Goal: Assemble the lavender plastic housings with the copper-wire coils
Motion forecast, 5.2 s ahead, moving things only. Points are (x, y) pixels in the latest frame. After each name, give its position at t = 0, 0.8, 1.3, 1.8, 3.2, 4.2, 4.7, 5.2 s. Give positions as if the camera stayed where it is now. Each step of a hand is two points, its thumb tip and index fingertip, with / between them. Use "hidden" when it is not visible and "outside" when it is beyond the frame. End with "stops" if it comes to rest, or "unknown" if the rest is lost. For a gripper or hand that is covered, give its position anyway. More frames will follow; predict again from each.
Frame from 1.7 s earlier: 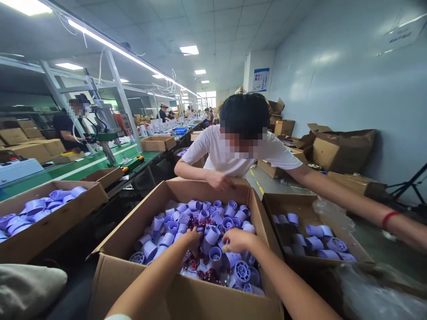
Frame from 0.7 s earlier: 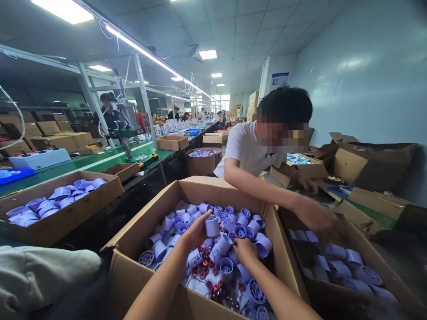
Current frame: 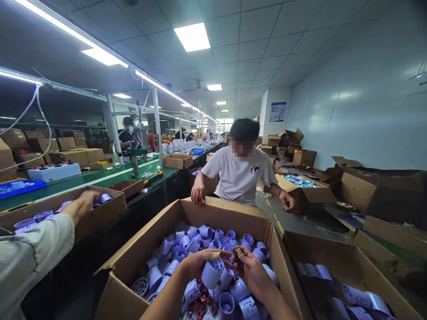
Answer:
lavender plastic housing: (211, 273) (209, 264) (209, 243) (201, 235) (220, 246) (224, 243) (227, 247) (226, 252)
red copper-wire coil: (238, 254) (238, 256) (249, 247) hidden (235, 256) (229, 253) (229, 252) (226, 256)
left hand: (219, 258)/(230, 257) (214, 245)/(223, 236) (212, 237)/(212, 232) (201, 223)/(203, 226) (218, 237)/(220, 229) (220, 243)/(224, 227) (224, 244)/(229, 230) (224, 236)/(229, 238)
right hand: (236, 252)/(237, 251) (237, 251)/(238, 251) (251, 248)/(248, 244) (233, 260)/(232, 257) (230, 253)/(230, 251) (231, 256)/(226, 247) (229, 250)/(225, 247) (227, 253)/(227, 243)

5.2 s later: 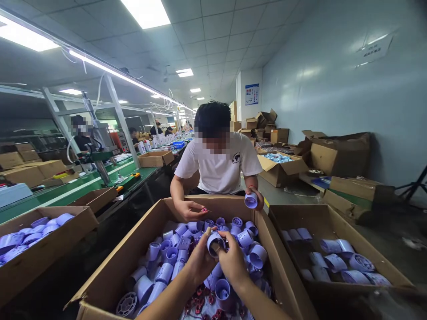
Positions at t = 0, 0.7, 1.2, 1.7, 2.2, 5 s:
left hand: (211, 228)/(217, 229) (209, 235)/(216, 230) (212, 231)/(215, 229) (210, 232)/(216, 229) (208, 227)/(215, 227) (204, 258)/(204, 244)
right hand: (216, 244)/(215, 235) (218, 251)/(213, 240) (213, 248)/(211, 234) (213, 246)/(213, 237) (209, 247)/(212, 236) (215, 294)/(216, 287)

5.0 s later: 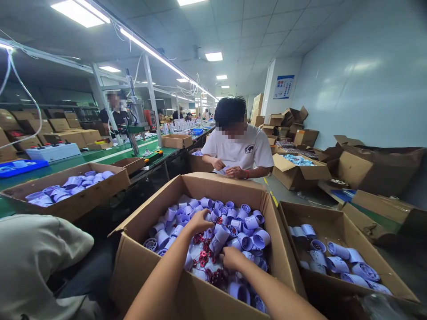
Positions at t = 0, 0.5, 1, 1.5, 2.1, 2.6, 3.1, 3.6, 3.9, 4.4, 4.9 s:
lavender plastic housing: (207, 218) (210, 206) (211, 203) (213, 205) (209, 204) (210, 207) (209, 205) (209, 204) (210, 206) (217, 209) (221, 212)
red copper-wire coil: hidden hidden (217, 222) (221, 218) (230, 219) (232, 218) (237, 218) (236, 219) (227, 227) (225, 224) (224, 222)
left hand: (212, 227)/(213, 217) (216, 212)/(212, 201) (213, 201)/(209, 198) (214, 203)/(211, 200) (213, 202)/(208, 199) (215, 205)/(211, 202) (213, 214)/(211, 197) (210, 197)/(210, 198) (208, 196)/(211, 201) (214, 200)/(217, 200) (220, 203)/(222, 205)
right hand: (216, 256)/(217, 252) (225, 276)/(221, 271) (210, 225)/(212, 225) (219, 220)/(217, 216) (230, 217)/(231, 215) (233, 216)/(230, 218) (240, 218)/(237, 215) (241, 220)/(239, 216) (227, 227)/(226, 226) (225, 225)/(224, 223) (224, 224)/(224, 220)

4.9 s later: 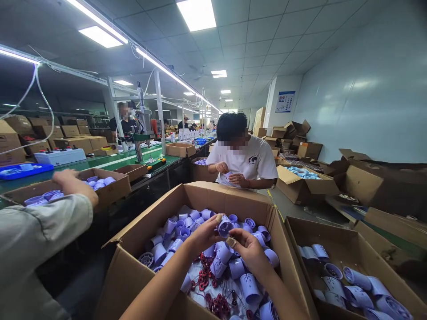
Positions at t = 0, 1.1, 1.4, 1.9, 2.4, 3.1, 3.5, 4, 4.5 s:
lavender plastic housing: (224, 226) (233, 230) (233, 228) (234, 231) (234, 231) (235, 232) (300, 225) hidden hidden
left hand: (223, 216)/(226, 218) (231, 221)/(234, 226) (230, 220)/(233, 224) (231, 224)/(233, 225) (233, 222)/(238, 225) (229, 221)/(239, 227) (207, 223)/(206, 220) (204, 230)/(202, 227) (204, 233)/(203, 228)
right hand: (228, 240)/(227, 235) (236, 232)/(236, 232) (232, 229)/(238, 224) (233, 231)/(232, 223) (234, 229)/(233, 222) (234, 230)/(235, 224) (287, 214)/(274, 212) (239, 253)/(234, 251) (236, 248)/(236, 246)

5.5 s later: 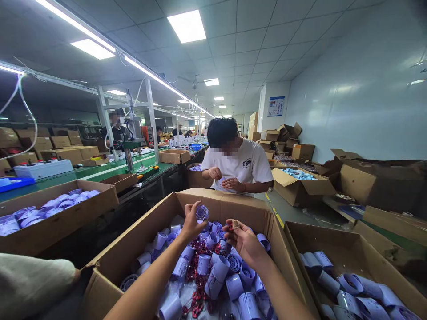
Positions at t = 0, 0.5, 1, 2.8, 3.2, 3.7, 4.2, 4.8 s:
lavender plastic housing: (201, 213) (212, 233) (213, 229) (225, 231) (215, 225) (213, 224) (214, 225) (217, 231)
red copper-wire coil: (230, 228) (244, 221) (231, 226) (239, 222) (239, 225) (222, 236) (218, 242) (225, 235)
left hand: (204, 222)/(202, 206) (206, 222)/(219, 222) (205, 220)/(218, 212) (229, 248)/(231, 227) (222, 237)/(221, 218) (215, 231)/(218, 218) (216, 233)/(219, 219) (218, 237)/(223, 222)
right hand: (231, 221)/(228, 222) (244, 217)/(243, 216) (233, 222)/(231, 222) (240, 219)/(241, 220) (240, 224)/(236, 222) (222, 235)/(220, 234) (219, 240)/(216, 240) (222, 230)/(223, 228)

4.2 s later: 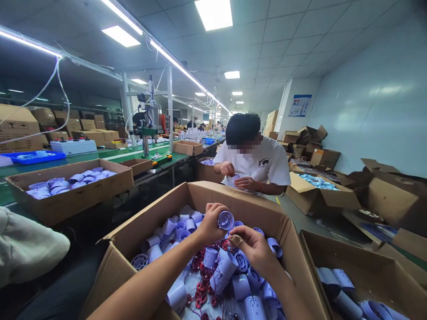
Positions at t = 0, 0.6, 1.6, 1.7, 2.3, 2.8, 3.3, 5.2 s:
lavender plastic housing: (225, 220) (229, 226) (231, 227) (232, 229) (232, 237) (229, 245) (230, 242) hidden
red copper-wire coil: (231, 238) (237, 232) (232, 231) (232, 231) (231, 238) (229, 246) (229, 243) hidden
left hand: (226, 228)/(231, 215) (228, 233)/(235, 219) (230, 233)/(235, 219) (230, 235)/(236, 221) (228, 240)/(239, 230) (222, 249)/(234, 244) (222, 248)/(231, 241) unknown
right hand: (233, 236)/(228, 235) (236, 227)/(235, 224) (237, 229)/(229, 223) (237, 228)/(230, 225) (230, 230)/(231, 223) (230, 243)/(228, 239) (229, 244)/(231, 239) (239, 267)/(232, 258)

